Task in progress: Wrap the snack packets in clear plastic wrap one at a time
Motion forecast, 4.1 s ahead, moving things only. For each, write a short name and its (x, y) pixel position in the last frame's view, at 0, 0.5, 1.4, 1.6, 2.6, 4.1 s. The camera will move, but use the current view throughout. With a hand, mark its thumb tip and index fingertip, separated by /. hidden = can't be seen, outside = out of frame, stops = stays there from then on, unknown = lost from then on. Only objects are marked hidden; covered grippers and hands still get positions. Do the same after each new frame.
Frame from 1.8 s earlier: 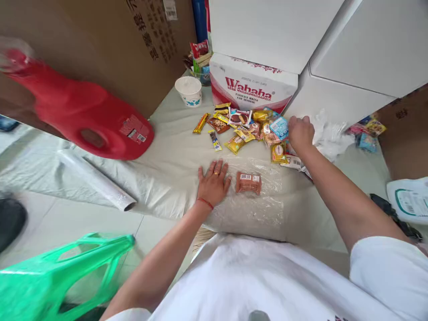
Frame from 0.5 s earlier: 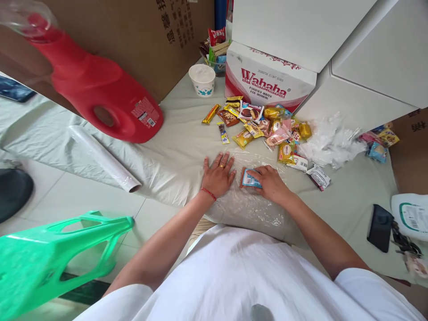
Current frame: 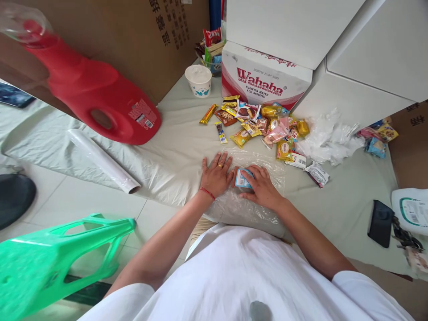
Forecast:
light blue snack packet: (244, 179) (244, 178) (247, 178) (247, 178) (251, 176) (253, 178)
clear plastic wrap sheet: (249, 196) (249, 196) (249, 172) (248, 172) (253, 176) (266, 182)
left hand: (232, 170)/(233, 157) (227, 165)/(225, 151) (214, 173)/(214, 175) (218, 160)/(217, 163) (247, 179)/(250, 175) (245, 171)/(247, 182)
right hand: (241, 192)/(240, 172) (242, 190)/(240, 174) (276, 190)/(275, 193) (275, 173)/(274, 176) (256, 157)/(254, 146) (245, 202)/(240, 187)

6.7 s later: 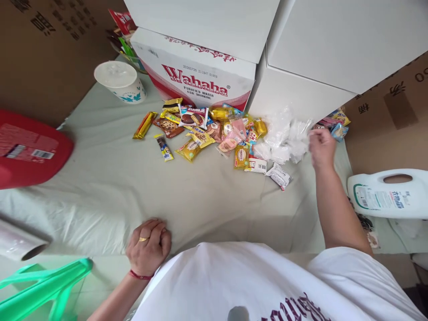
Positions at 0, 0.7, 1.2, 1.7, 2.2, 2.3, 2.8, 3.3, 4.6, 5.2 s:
clear plastic wrap sheet: (302, 143) (251, 187) (254, 206) (245, 211) (225, 208) (224, 209) (216, 209) (223, 206) (214, 205) (216, 206)
left hand: (162, 227)/(166, 226) (175, 223)/(179, 219) (225, 197)/(222, 191) (249, 217)/(241, 216) (228, 215)/(224, 215) (227, 215)/(223, 216) (216, 215)/(213, 217) (207, 221)/(211, 214) (209, 213)/(209, 214) (192, 199)/(195, 203)
right hand: (310, 131)/(305, 133) (254, 196)/(256, 192) (256, 214)/(256, 209) (244, 222)/(243, 223) (240, 208)/(241, 208) (237, 211)/(237, 211) (226, 220)/(229, 213) (244, 208)/(246, 205) (212, 216)/(216, 214) (237, 204)/(238, 203)

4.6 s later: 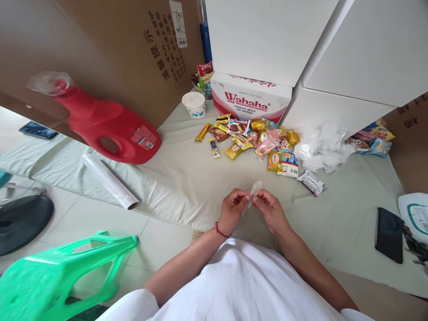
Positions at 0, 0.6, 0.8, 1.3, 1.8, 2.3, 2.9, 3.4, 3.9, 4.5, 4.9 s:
clear plastic wrap sheet: (254, 191) (254, 195) (252, 194) (246, 195) (252, 193) (253, 195) (243, 188) (250, 192) (238, 190) (237, 192) (247, 196)
left hand: (250, 196)/(248, 199) (236, 185)/(235, 191) (230, 182)/(230, 191) (228, 181)/(230, 190) (252, 213)/(249, 194) (242, 197)/(241, 196) (203, 181)/(209, 187) (223, 174)/(219, 177) (216, 175)/(215, 182) (204, 193)/(199, 180) (238, 188)/(241, 186)
right hand: (253, 197)/(254, 200) (273, 194)/(273, 195) (268, 193)/(269, 196) (248, 199)/(249, 202) (257, 198)/(258, 202) (267, 199)/(264, 194) (273, 202)/(276, 203) (281, 196)/(281, 192) (241, 178)/(242, 178) (270, 214)/(261, 207) (255, 191)/(253, 188)

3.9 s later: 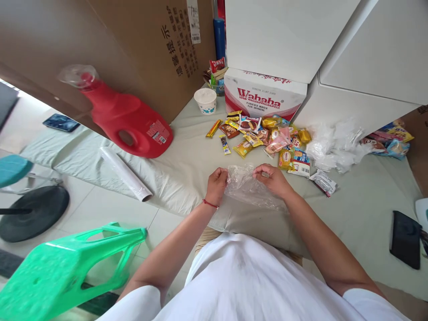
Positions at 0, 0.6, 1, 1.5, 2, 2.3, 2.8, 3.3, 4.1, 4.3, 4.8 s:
clear plastic wrap sheet: (247, 185) (246, 187) (257, 193) (251, 207) (253, 204) (250, 198) (259, 196) (247, 192) (255, 196) stops
left hand: (228, 170)/(226, 177) (215, 187)/(210, 174) (249, 183)/(252, 182) (225, 186)/(223, 190) (236, 175)/(238, 179) (229, 159)/(227, 161) (245, 180)/(247, 169) (223, 194)/(214, 185) (234, 179)/(236, 170) (237, 179)/(240, 170) (239, 181)/(241, 168)
right hand: (253, 173)/(253, 174) (281, 211)/(272, 203) (266, 187)/(263, 185) (276, 203)/(276, 193) (274, 187)/(275, 194) (282, 182)/(284, 189) (289, 175)/(289, 178) (277, 212)/(268, 206) (283, 222)/(278, 224) (287, 193)/(280, 194) (312, 245)/(305, 244)

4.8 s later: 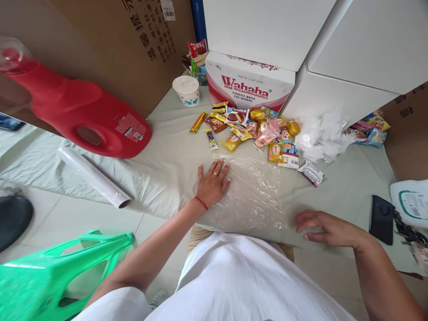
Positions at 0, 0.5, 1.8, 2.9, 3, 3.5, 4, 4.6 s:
pink snack packet: (267, 134) (268, 134) (241, 192) (238, 184) stops
small pink snack packet: hidden hidden (273, 127) (275, 124) (276, 123) (242, 181) (242, 190) (249, 188)
left hand: (230, 178)/(231, 165) (221, 184)/(224, 169) (224, 186)/(224, 168) (220, 183)/(222, 169) (220, 183)/(223, 168) (221, 183)/(222, 168) (221, 184)/(222, 169) (204, 198)/(220, 190)
right hand: (303, 238)/(297, 237) (274, 148)/(265, 144) (247, 200)/(239, 189) (272, 131)/(277, 128) (277, 130)/(281, 126) (246, 191)/(242, 179) (248, 195)/(240, 182) (264, 225)/(259, 213)

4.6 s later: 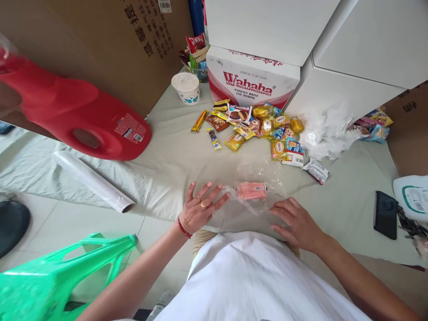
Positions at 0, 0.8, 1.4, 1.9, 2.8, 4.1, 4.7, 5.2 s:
clear plastic wrap sheet: (253, 192) (263, 189) (262, 196) (258, 188) (251, 183) (251, 183) (253, 185) (253, 187)
left hand: (209, 200)/(225, 191) (251, 188)/(246, 168) (248, 175)/(247, 175) (236, 179)/(225, 163) (198, 184)/(200, 175) (215, 189)/(219, 175) (214, 196)/(208, 194) (221, 199)/(239, 183)
right hand: (272, 225)/(267, 213) (272, 213)/(261, 215) (272, 220)/(262, 220) (271, 195)/(265, 196) (267, 183)/(269, 188) (267, 183)/(270, 187) stops

